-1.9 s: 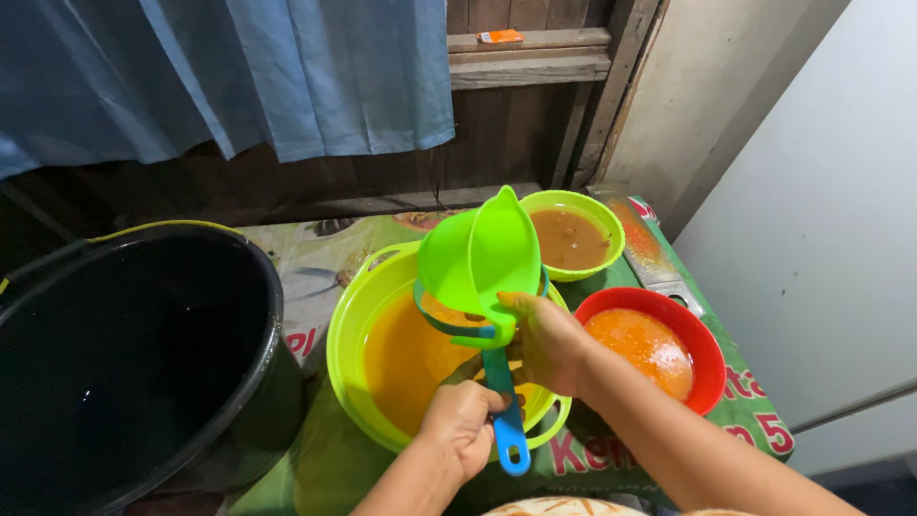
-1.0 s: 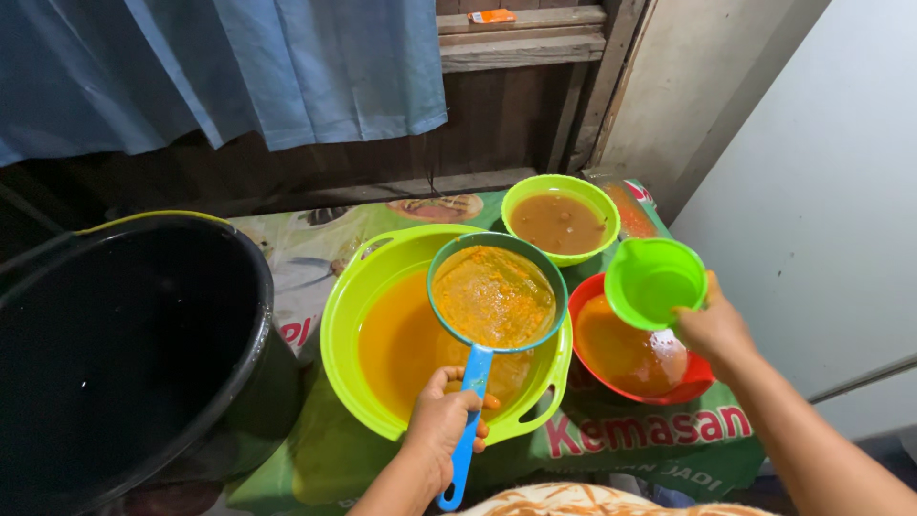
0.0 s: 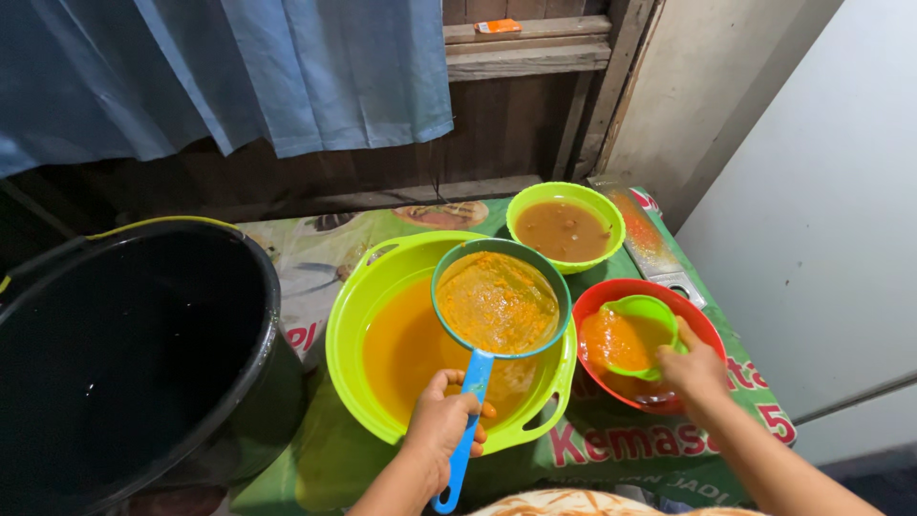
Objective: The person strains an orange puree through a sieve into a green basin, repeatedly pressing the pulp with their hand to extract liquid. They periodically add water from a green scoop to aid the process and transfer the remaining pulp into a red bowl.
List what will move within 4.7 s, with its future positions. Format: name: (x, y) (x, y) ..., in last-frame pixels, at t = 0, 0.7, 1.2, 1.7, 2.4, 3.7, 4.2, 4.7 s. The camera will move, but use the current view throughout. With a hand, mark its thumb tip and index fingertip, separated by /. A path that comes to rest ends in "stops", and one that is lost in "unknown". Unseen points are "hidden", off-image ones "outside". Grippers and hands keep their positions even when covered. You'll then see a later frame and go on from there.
green plastic scoop: (639, 335) (617, 266) (555, 263) (543, 256) (669, 298) (657, 327) (580, 265) (532, 246)
left hand: (478, 406)/(472, 383) (472, 402)/(474, 400) (472, 402)/(469, 404) stops
right hand: (660, 350)/(674, 318) (659, 267)/(653, 240) (588, 267)/(586, 221) (559, 307)/(530, 267) (678, 321)/(691, 274) (685, 336)/(681, 312) (614, 283)/(622, 234) (550, 304)/(519, 272)

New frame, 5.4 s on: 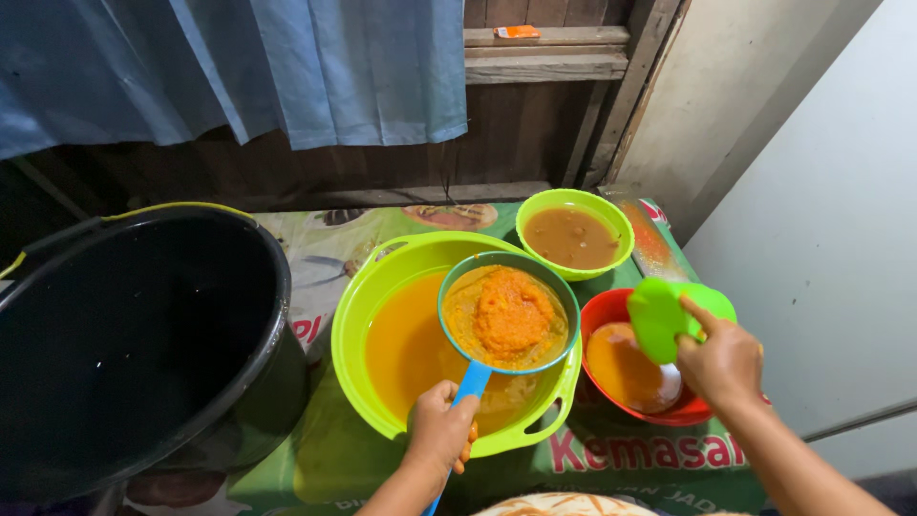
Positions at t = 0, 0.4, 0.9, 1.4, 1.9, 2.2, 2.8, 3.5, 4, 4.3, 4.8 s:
green sieve with blue handle: (507, 320) (508, 319) (505, 319) (506, 318) (504, 319) (498, 321) (497, 320) (450, 321) (460, 311) (468, 317) (485, 319)
green plastic scoop: (676, 317) (672, 336) (631, 350) (657, 298) (550, 270) (541, 268) (551, 273) (299, 235) (199, 317) (207, 327) (207, 327)
left hand: (471, 403)/(467, 411) (470, 405)/(467, 412) (471, 404)/(468, 412) (471, 401)/(469, 411) (471, 403)/(468, 411) (470, 402)/(465, 410) (467, 404)/(463, 412) (427, 401)/(428, 411) (428, 391)/(422, 406) (437, 399)/(432, 408) (448, 402)/(443, 411)
right hand: (684, 338)/(685, 299) (659, 382)/(648, 345) (657, 369)/(664, 333) (694, 317)/(703, 285) (568, 305)/(553, 263) (562, 330)/(527, 303) (571, 328)/(536, 301) (375, 250)/(372, 227) (261, 312)/(271, 287) (488, 268)/(485, 256) (607, 375)/(594, 371)

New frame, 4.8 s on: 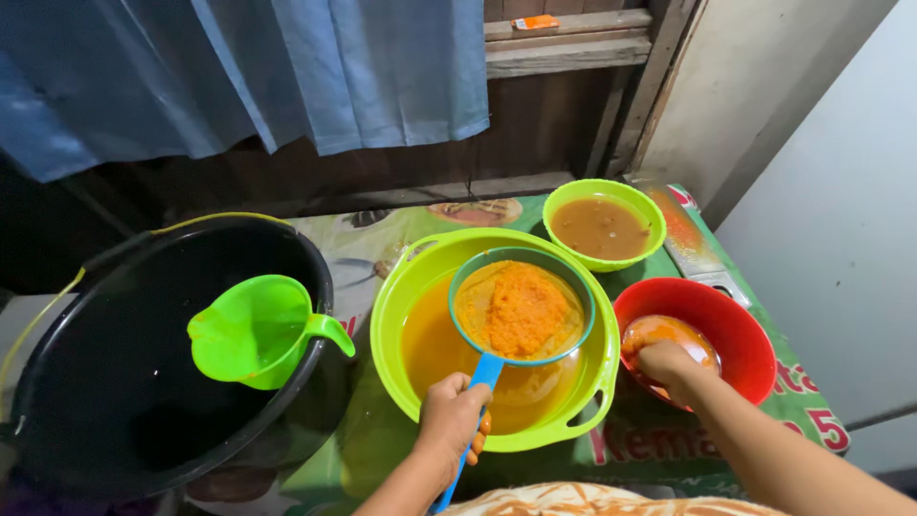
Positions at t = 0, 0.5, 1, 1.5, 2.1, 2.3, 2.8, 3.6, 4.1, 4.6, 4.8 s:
red plastic bowl: (693, 344) (693, 344) (696, 342) (710, 268) (641, 240) (617, 236) (561, 236) (541, 240) (624, 221) (699, 317) (688, 334)
right hand: (640, 363)/(627, 360) (709, 345)/(724, 326) (745, 371)/(742, 390) (767, 300)/(767, 318) (713, 242)/(708, 265) (689, 230)/(685, 229) (627, 219)/(628, 187) (608, 230)/(605, 195) (691, 243)/(687, 242) (724, 356)/(717, 358) (707, 375)/(698, 374)

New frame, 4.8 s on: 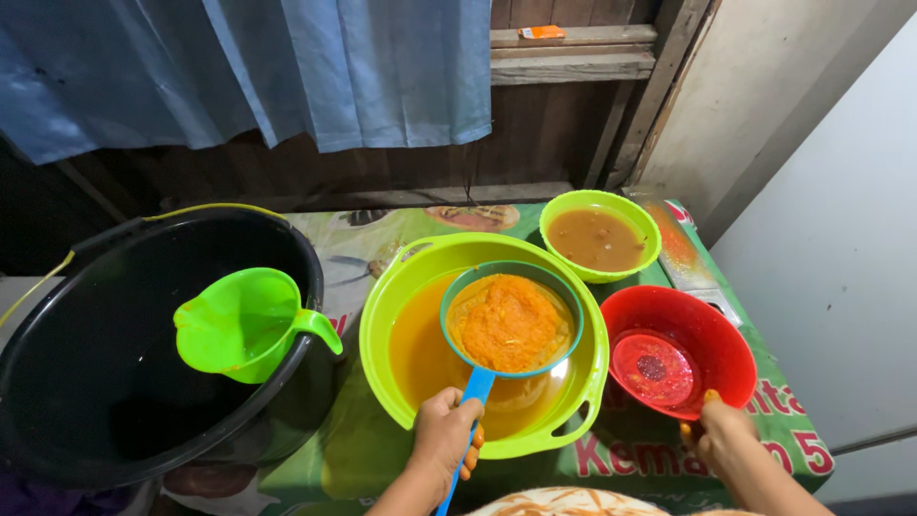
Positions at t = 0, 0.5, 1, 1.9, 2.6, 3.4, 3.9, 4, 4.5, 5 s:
green sieve with blue handle: (510, 325) (508, 325) (515, 330) (488, 315) (485, 313) stops
left hand: (476, 410)/(473, 417) (477, 411)/(472, 418) (481, 411)/(476, 418) (447, 389)/(443, 397) (447, 383)/(444, 390) stops
right hand: (693, 394)/(685, 393) (577, 303)/(575, 295) (493, 362)/(493, 322) (484, 271)/(477, 265) (481, 252)/(508, 273) (514, 270)/(510, 275) (495, 232)/(514, 263) (494, 226)/(514, 260) (491, 214)/(510, 256) (506, 217)/(517, 256)

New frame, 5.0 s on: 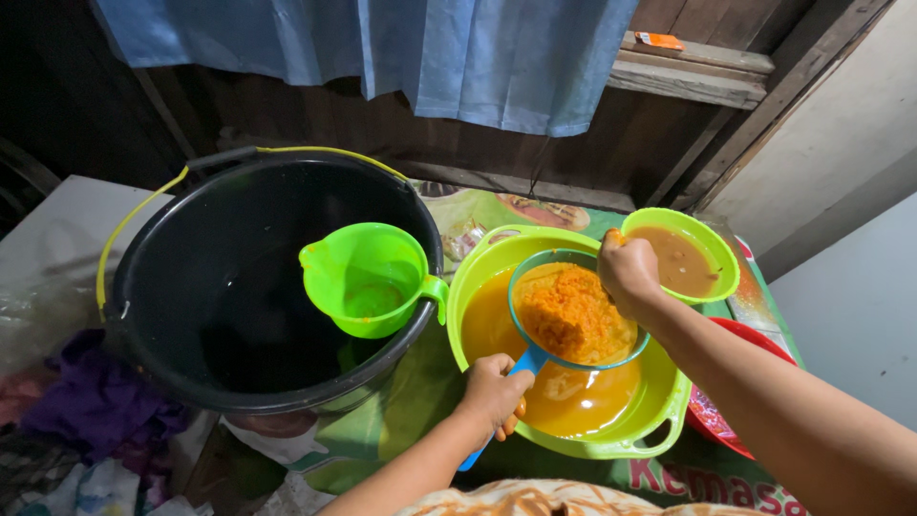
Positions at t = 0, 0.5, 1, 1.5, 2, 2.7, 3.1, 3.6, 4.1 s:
right hand: (608, 227)/(608, 268) (597, 273)/(591, 286) (750, 341)/(746, 353) (573, 300)/(589, 276) (547, 352)/(540, 295) (580, 297)/(569, 296) (588, 271)/(579, 273) (569, 273)/(588, 275) (588, 259)/(600, 276)

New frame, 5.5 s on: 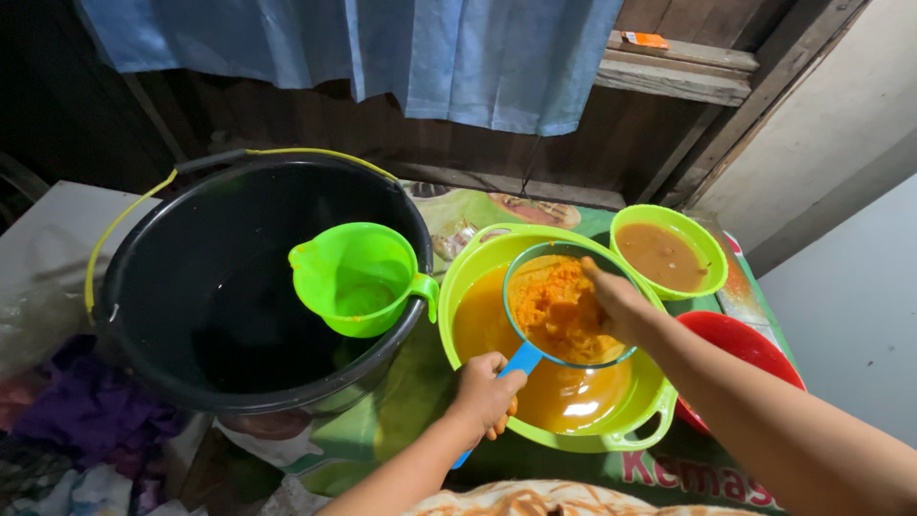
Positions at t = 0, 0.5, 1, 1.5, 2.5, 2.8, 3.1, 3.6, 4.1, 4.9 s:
right hand: (585, 259)/(585, 292) (732, 329)/(733, 340) (591, 286)/(593, 273) (522, 330)/(525, 321) (555, 365)/(557, 339) (561, 306)/(555, 306) (583, 278)/(573, 283) (588, 233)/(588, 265) (591, 242)/(595, 273) (585, 269)/(589, 301)

